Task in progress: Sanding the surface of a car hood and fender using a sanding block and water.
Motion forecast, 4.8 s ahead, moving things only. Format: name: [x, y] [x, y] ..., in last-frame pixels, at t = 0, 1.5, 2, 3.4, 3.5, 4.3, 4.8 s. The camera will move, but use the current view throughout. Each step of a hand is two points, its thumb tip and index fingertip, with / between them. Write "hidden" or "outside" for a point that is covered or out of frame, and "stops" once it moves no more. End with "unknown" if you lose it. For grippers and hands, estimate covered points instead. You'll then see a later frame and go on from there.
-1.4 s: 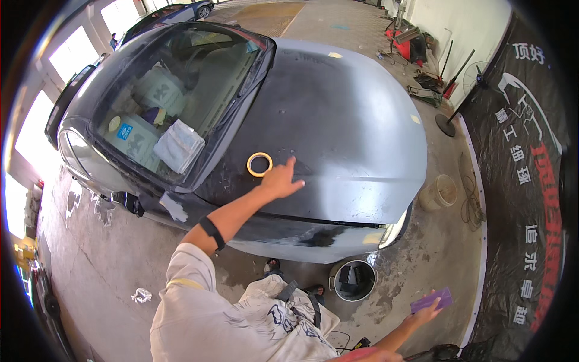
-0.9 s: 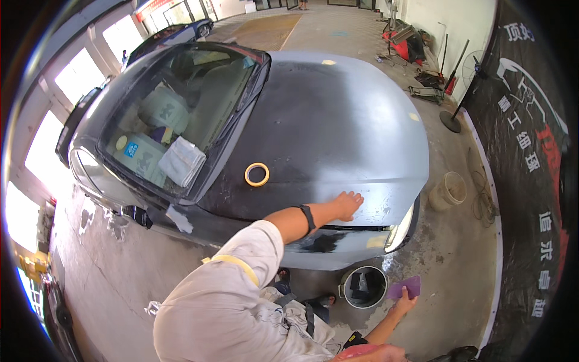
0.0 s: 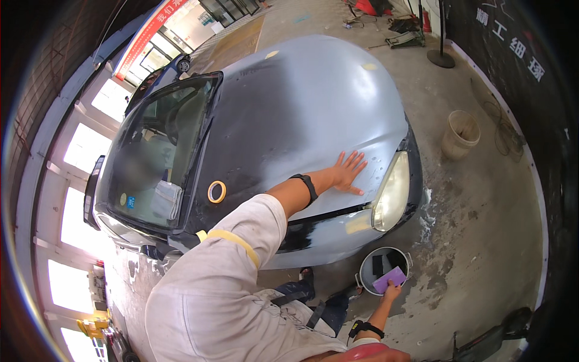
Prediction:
purple sanding block: [390, 281] [398, 278] [389, 297] [387, 292] [399, 296] [355, 263] [378, 257]
right hand: [389, 279]/[393, 277] [399, 277]/[402, 271] [389, 296]/[393, 290] [385, 293]/[388, 290] [392, 294]/[395, 291] [365, 273]/[369, 268] [377, 258]/[382, 253]

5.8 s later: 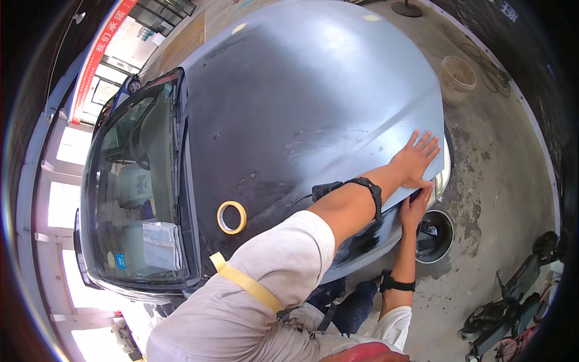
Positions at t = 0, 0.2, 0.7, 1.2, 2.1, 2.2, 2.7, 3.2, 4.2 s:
purple sanding block: [416, 195] [412, 200] [442, 228] [405, 232] [414, 192] [401, 201] [421, 202] [420, 203] [422, 212]
left hand: [431, 187]/[438, 145] [433, 183]/[440, 145] [425, 179]/[437, 146] [414, 173]/[418, 122] [429, 173]/[443, 145] [424, 171]/[437, 141] stops
right hand: [407, 193]/[427, 181] [405, 196]/[422, 186] [445, 229]/[446, 222] [416, 233]/[417, 230] [398, 197]/[421, 187] [394, 202]/[417, 192] [410, 204]/[429, 201] [403, 208]/[423, 202] [416, 222]/[430, 201]

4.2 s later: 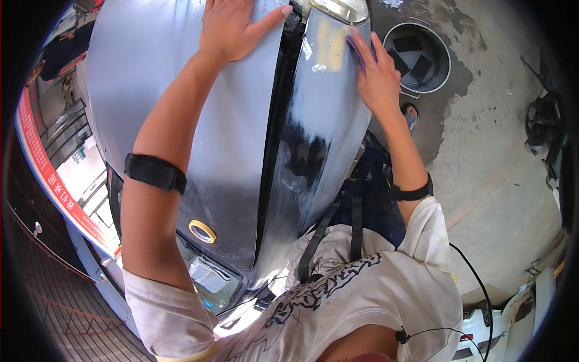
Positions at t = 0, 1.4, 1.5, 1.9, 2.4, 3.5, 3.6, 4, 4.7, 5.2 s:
purple sanding block: [359, 52] [247, 19] [238, 32] [247, 28] [250, 34] [257, 32] [257, 29] [252, 27] [250, 45] [370, 23]
left hand: [285, 11]/outside [227, 44]/[196, 24] [188, 74]/[162, 62] [120, 146]/[100, 152] [128, 152]/[108, 151] unknown
right hand: [366, 68]/[353, 31] [258, 38]/[231, 7] [263, 37]/[232, 14] [259, 40]/[231, 16] [266, 46]/[236, 21] [271, 48]/[242, 23] [271, 47]/[241, 21] [268, 41]/[238, 18] [253, 56]/[236, 34] [369, 40]/[335, 12]

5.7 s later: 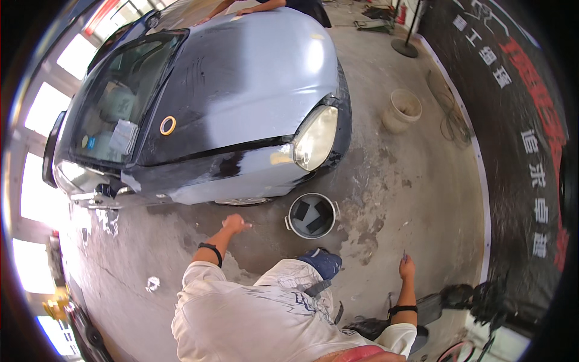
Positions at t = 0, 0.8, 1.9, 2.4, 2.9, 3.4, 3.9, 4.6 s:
purple sanding block: [405, 258] [444, 199] [415, 64] [374, 17] [339, 6] outside outside outside
left hand: [250, 228]/[244, 227] [353, 165]/[345, 162] [303, 37]/[289, 33] [275, 24]/[257, 26] [260, 19]/[246, 21] [262, 18]/[246, 19] [257, 18]/[244, 20] [250, 12]/[240, 16]
right hand: [400, 259]/[405, 254] [441, 199]/[441, 201] [413, 64]/[414, 66] [373, 18]/[374, 20] [338, 6]/[339, 7] [265, 13]/[264, 13] [266, 13]/[267, 15] [245, 15]/[248, 14]

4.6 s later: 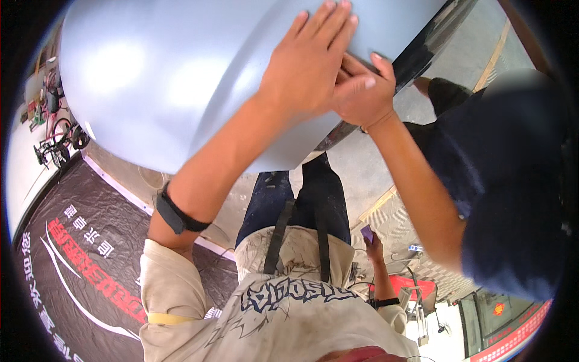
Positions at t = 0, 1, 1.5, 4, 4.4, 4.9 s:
purple sanding block: [367, 234] [417, 213] [405, 210] [435, 157] [429, 163] [394, 197]
left hand: [363, 77]/[347, 13] [326, 149]/[261, 97] [340, 138]/[272, 64] [336, 112]/[324, 58] [336, 110]/[324, 62] [330, 134]/[322, 82]
right hand: [382, 59]/[328, 47] [418, 189]/[419, 182] [403, 212]/[403, 209] [398, 4]/outside [407, 16]/outside [396, 151]/[393, 142]

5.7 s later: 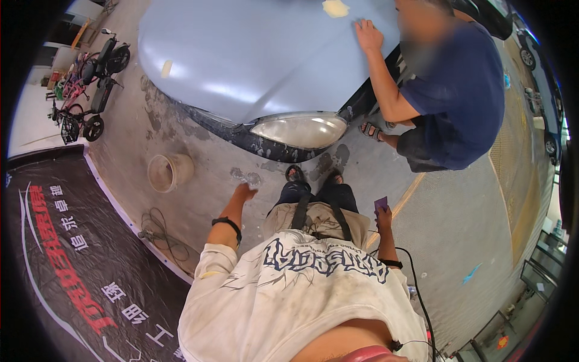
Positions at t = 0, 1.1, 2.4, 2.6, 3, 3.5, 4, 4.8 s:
purple sanding block: [381, 206] [357, 221] [354, 213] [355, 215] [355, 215] [366, 215] [380, 200] [388, 203]
left hand: [260, 189]/[249, 181] [250, 220]/[244, 215] [247, 206]/[243, 200] [249, 209]/[244, 204] [250, 214]/[246, 207] [260, 209]/[256, 201] [351, 98]/[350, 71] [381, 64]/[370, 30]
right hand: [378, 207]/[378, 206] [353, 220]/[355, 220] [350, 212]/[353, 210] [351, 213]/[352, 211] [351, 213]/[353, 212] [362, 214]/[362, 213] [377, 202]/[377, 200] [380, 203]/[382, 198]

